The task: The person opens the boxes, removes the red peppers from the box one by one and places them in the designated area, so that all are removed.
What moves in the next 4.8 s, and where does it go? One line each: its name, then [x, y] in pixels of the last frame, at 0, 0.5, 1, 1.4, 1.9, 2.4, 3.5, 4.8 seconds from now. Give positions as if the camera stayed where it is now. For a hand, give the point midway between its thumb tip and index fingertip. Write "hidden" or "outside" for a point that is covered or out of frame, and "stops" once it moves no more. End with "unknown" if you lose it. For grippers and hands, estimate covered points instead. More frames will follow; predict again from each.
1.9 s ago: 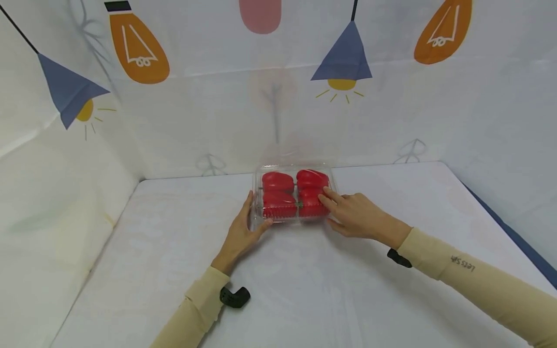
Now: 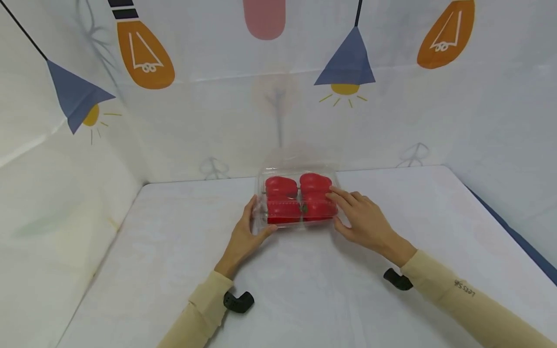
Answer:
clear plastic clamshell box: [298, 193] [301, 190] [300, 186] [299, 181] [300, 177] [299, 172] stops
left hand: [265, 213] [255, 206] [256, 208] [255, 207] [258, 208] stops
right hand: [333, 208] [345, 190] [348, 173] [346, 158] [343, 150] [342, 155] [326, 190] [315, 207]

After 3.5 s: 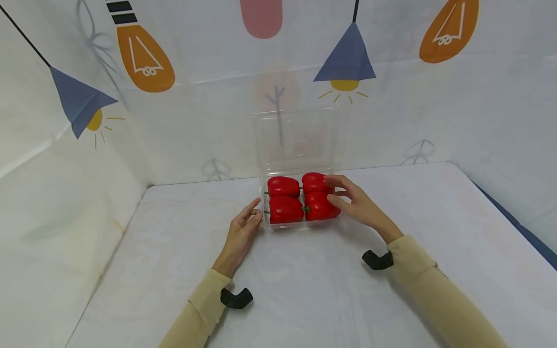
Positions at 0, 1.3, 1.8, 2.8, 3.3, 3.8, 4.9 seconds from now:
red bell pepper: [322, 207] [322, 207] [323, 208] [328, 196] [335, 185] [343, 179] [355, 174]
right hand: [328, 190] [317, 207] [318, 209] [329, 194] [341, 181] [353, 171] [369, 165]

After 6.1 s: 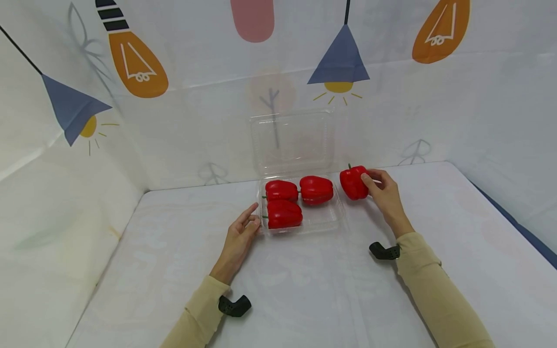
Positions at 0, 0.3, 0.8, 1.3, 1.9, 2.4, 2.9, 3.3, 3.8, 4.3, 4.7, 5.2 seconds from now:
right hand: [370, 173] [368, 175] [371, 175] [371, 178] [373, 178] [370, 180] [371, 180] [371, 180] [374, 178] [377, 177] [368, 178] [352, 183]

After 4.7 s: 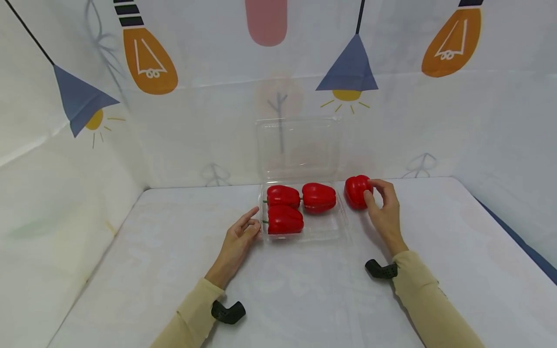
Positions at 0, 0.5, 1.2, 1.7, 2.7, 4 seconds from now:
right hand: [372, 187] [356, 191] [336, 199] [329, 200] [324, 203] [330, 197]

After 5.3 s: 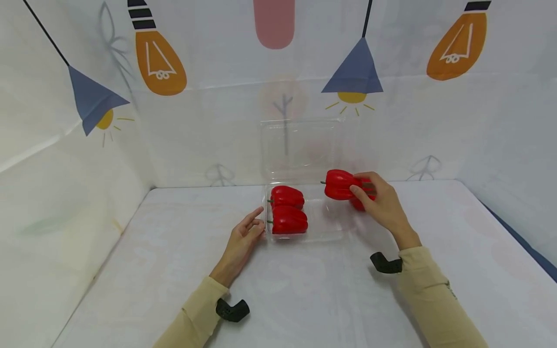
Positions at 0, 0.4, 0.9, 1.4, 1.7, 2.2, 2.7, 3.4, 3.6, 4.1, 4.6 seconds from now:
red bell pepper: [342, 186] [345, 180] [352, 180] [363, 176] [369, 175] [379, 174] [386, 173] [392, 179] [392, 181] [392, 185] [392, 189]
right hand: [357, 183] [363, 180] [371, 180] [383, 177] [390, 176] [399, 175] [408, 174] [413, 177] [412, 180] [411, 185] [411, 189]

